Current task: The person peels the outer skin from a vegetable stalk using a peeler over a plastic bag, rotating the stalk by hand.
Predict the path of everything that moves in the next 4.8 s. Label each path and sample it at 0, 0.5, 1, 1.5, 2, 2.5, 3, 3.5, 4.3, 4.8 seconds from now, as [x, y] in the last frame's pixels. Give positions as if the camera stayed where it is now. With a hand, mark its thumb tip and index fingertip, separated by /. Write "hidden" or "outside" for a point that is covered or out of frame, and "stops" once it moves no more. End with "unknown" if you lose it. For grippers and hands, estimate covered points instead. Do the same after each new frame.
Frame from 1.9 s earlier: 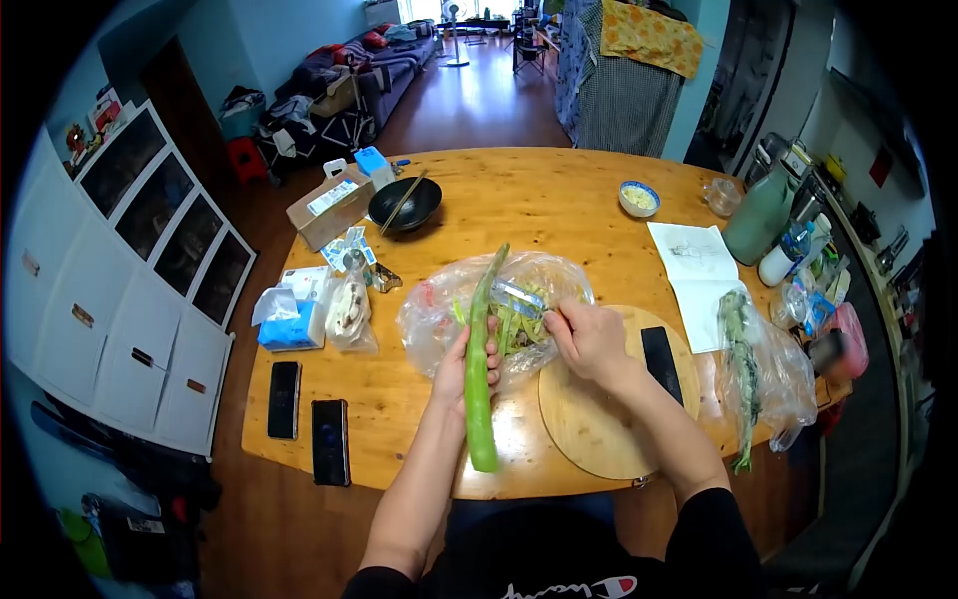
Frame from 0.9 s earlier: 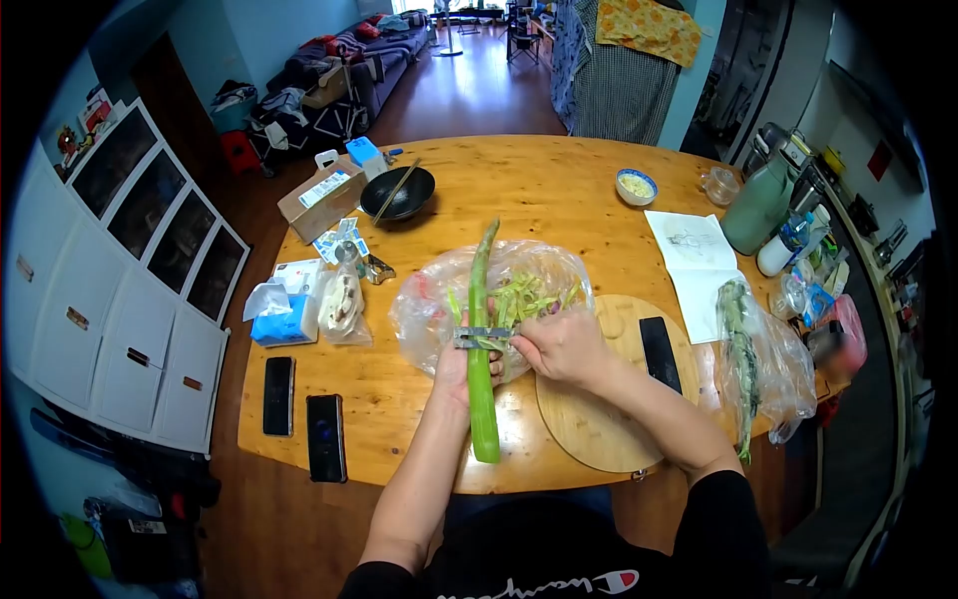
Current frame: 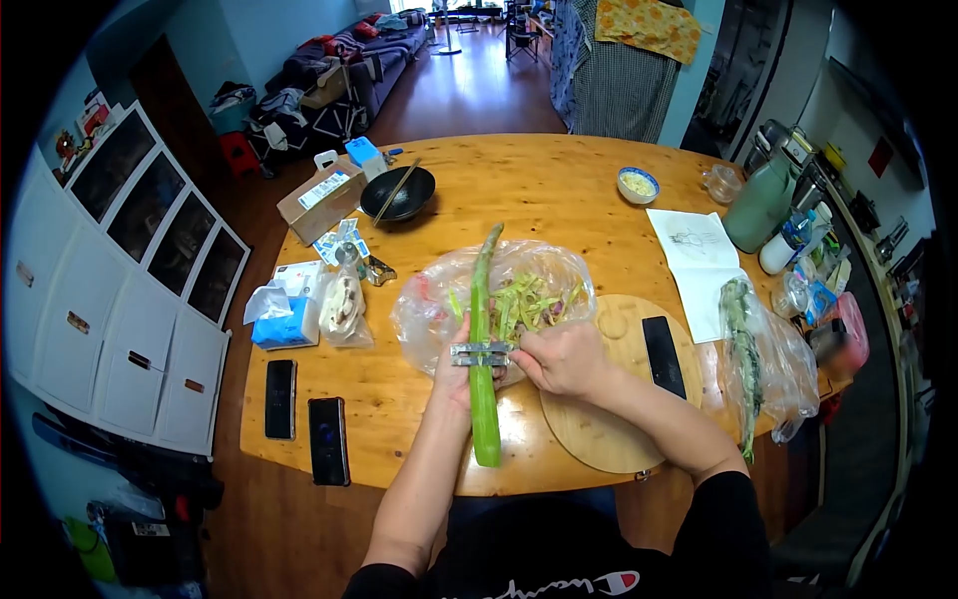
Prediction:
metal peeler with orange handle: [501, 353] [512, 333] [506, 325] [528, 278] [554, 273] [497, 368] [504, 350] [509, 326] [540, 273] [496, 373]
left hand: [464, 313]/[490, 304] [474, 328]/[498, 322] [475, 325]/[496, 329] [468, 317]/[497, 312] [463, 318]/[490, 311] [461, 316]/[493, 312] [470, 320]/[496, 311] [482, 329]/[510, 328] [466, 324]/[493, 344] [460, 324]/[491, 324]
right hand: [515, 361]/[537, 359] [524, 336]/[546, 339] [517, 324]/[540, 332] [539, 281]/[553, 295] [562, 266]/[565, 286] [510, 373]/[534, 372] [515, 357]/[540, 356] [519, 332]/[542, 335] [550, 270]/[554, 304] [511, 381]/[534, 377]

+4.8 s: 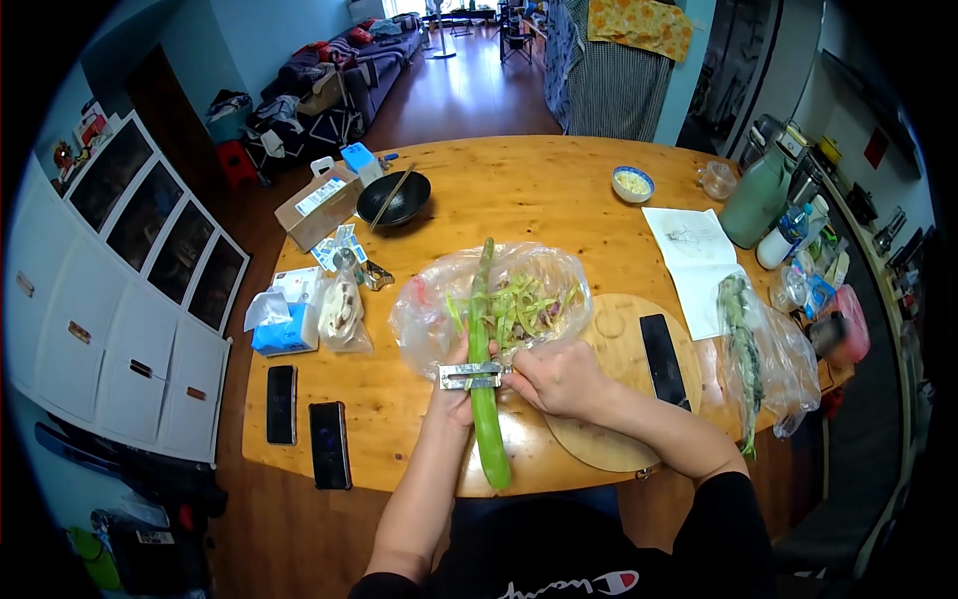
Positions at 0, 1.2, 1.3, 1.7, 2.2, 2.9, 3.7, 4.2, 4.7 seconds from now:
long green celtuce stalk: [479, 362] [485, 360] [484, 359] [485, 367] [479, 365] [476, 365] [481, 376] [473, 386] [475, 373]
metal peeler with orange handle: [493, 374] [503, 345] [499, 354] [506, 322] [544, 254] [489, 362] [508, 308] [548, 251] [516, 301]
left hand: [457, 326]/[487, 325] [473, 329]/[501, 324] [467, 327]/[497, 344] [475, 330]/[497, 355] [467, 331]/[491, 341] [459, 336]/[489, 362] [461, 343]/[488, 381] [461, 352]/[487, 345] [463, 331]/[491, 327]
right hand: [508, 382]/[531, 377] [516, 349]/[543, 349] [512, 350]/[539, 350] [514, 327]/[539, 332] [552, 259]/[572, 268] [504, 362]/[529, 359] [518, 309]/[538, 315] [557, 254]/[581, 261] [527, 305]/[551, 313]

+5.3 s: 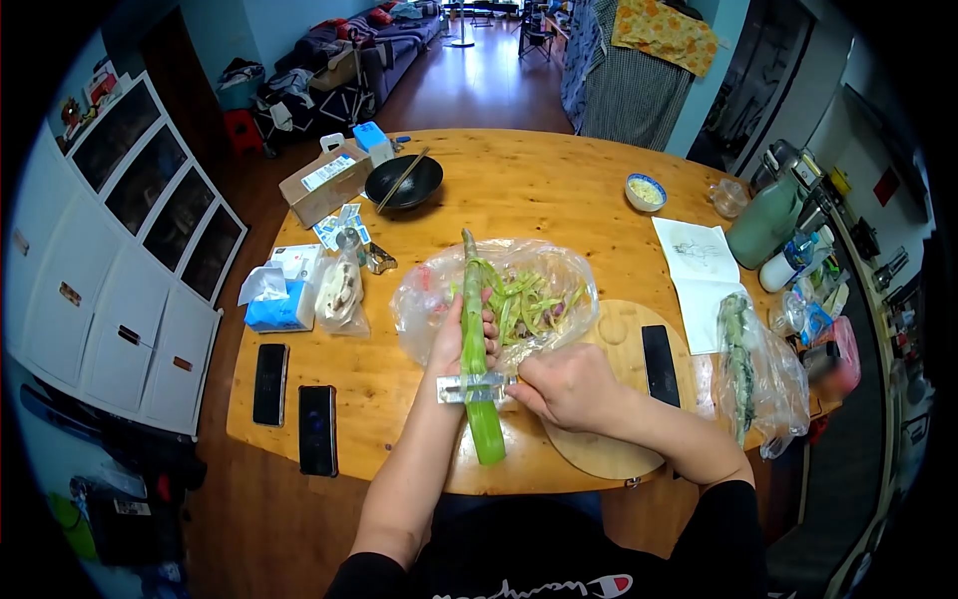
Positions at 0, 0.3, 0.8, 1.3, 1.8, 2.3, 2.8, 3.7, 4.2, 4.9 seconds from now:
metal peeler with orange handle: [495, 388] [496, 381] [502, 355] [503, 341] [544, 252] [498, 366] [505, 351] [509, 324] [538, 272] [552, 272]
left hand: [458, 292]/[490, 292] [462, 293]/[492, 293] [467, 305]/[494, 294] [469, 307]/[498, 306] [476, 305]/[496, 333] [472, 309]/[501, 305] [478, 314]/[504, 322] [478, 315]/[505, 327] [463, 302]/[496, 299] [449, 290]/[480, 284]
right hand: [512, 392]/[537, 383] [515, 380]/[541, 375] [517, 355]/[543, 356] [516, 341]/[542, 347] [555, 254]/[568, 277] [511, 367]/[534, 366] [519, 355]/[542, 356] [517, 325]/[542, 331] [548, 283]/[570, 281] [564, 284]/[583, 279]

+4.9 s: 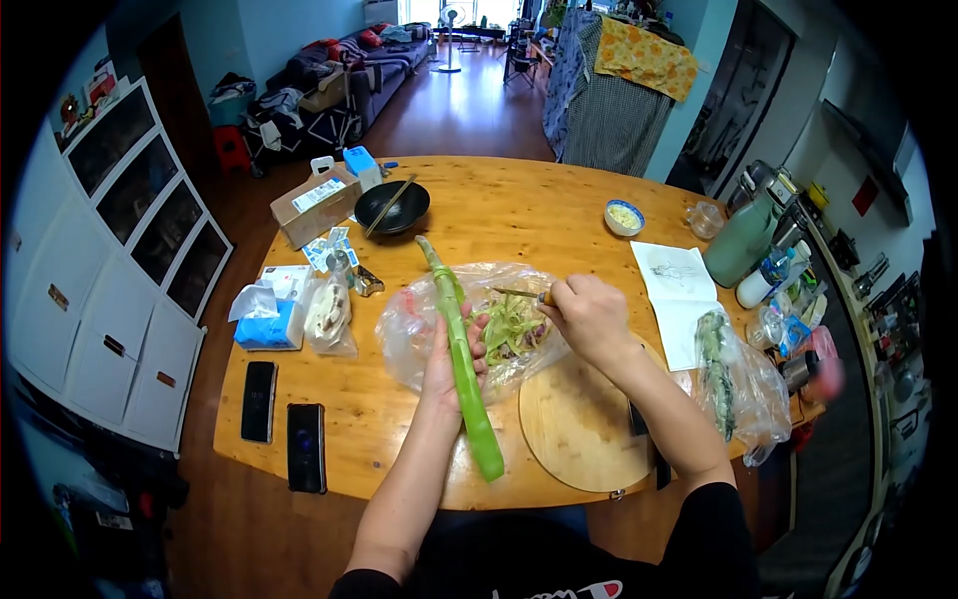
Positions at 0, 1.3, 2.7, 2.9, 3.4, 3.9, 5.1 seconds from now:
metal peeler with orange handle: [534, 295] [496, 372] [495, 328] [516, 285] [506, 290] [487, 366] [503, 327]
left hand: [437, 312]/[466, 307] [453, 305]/[485, 303] [466, 334]/[483, 353] [457, 331]/[489, 329] [434, 310]/[465, 304] [431, 295]/[465, 295] [469, 338]/[499, 326]
right hand: [546, 306]/[564, 301] [509, 382]/[532, 376] [507, 327]/[526, 329] [522, 289]/[540, 293] [517, 303]/[540, 301] [502, 373]/[524, 369] [514, 329]/[531, 332]

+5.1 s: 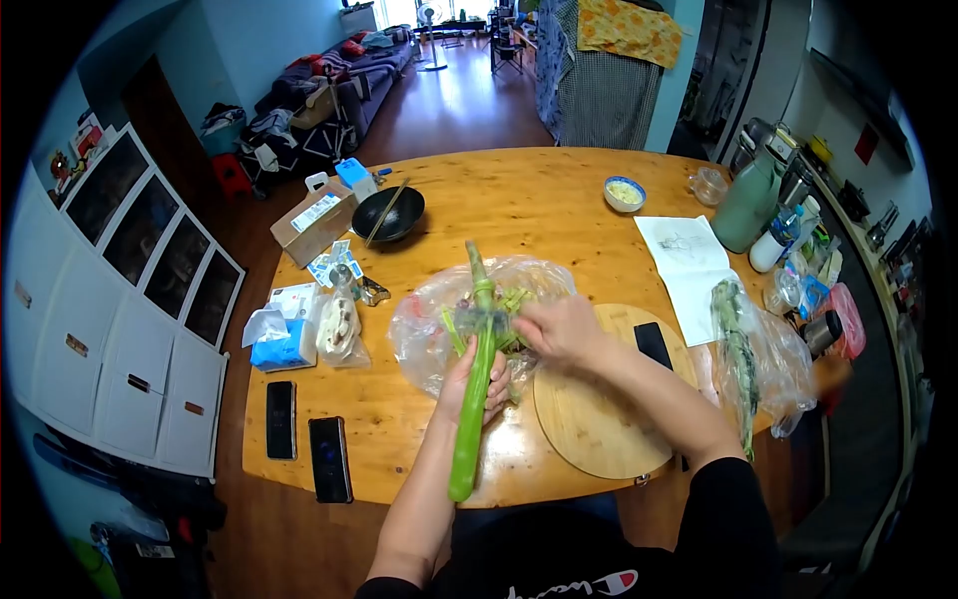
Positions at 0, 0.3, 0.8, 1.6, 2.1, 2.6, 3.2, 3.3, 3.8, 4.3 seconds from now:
long green celtuce stalk: [479, 371] [473, 388] [466, 366] [470, 350] [476, 352] [483, 369] [482, 385] [481, 378] [473, 362] [475, 359]
metal peeler with orange handle: [504, 322] [526, 270] [518, 280] [514, 297] [498, 369] [498, 363] [519, 297] [527, 279] [528, 271] [499, 368]
left hand: [472, 337]/[502, 321] [464, 354]/[496, 338] [445, 339]/[471, 326] [446, 310]/[471, 310] [456, 320]/[485, 317] [470, 336]/[492, 318] [471, 349]/[497, 340] [468, 350]/[493, 337] [458, 336]/[480, 319] [458, 332]/[481, 316]
right hand: [515, 323]/[534, 324] [532, 282]/[550, 286] [532, 296]/[548, 287] [523, 311]/[543, 305] [516, 366]/[537, 363] [514, 362]/[538, 359] [528, 299]/[544, 303] [537, 285]/[554, 288] [536, 286]/[553, 286] [513, 370]/[531, 365]

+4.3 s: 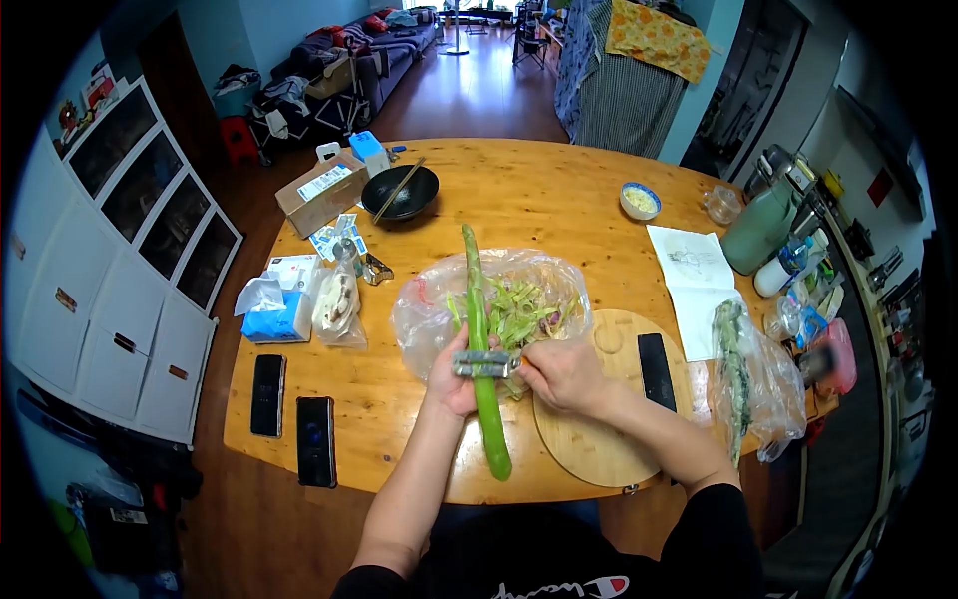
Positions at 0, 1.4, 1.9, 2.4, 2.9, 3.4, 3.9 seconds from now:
metal peeler with orange handle: [504, 364] [517, 304] [562, 254] [536, 281] [533, 301] [539, 311] [537, 315]
left hand: [464, 322]/[489, 308] [480, 336]/[499, 337] [448, 329]/[477, 321] [453, 318]/[483, 310] [457, 308]/[485, 299] stops
right hand: [519, 367]/[538, 365] [529, 308]/[543, 311] [570, 270]/[593, 270] [550, 297]/[566, 292] [545, 318]/[563, 315] [557, 326]/[571, 323] [548, 333]/[569, 327]

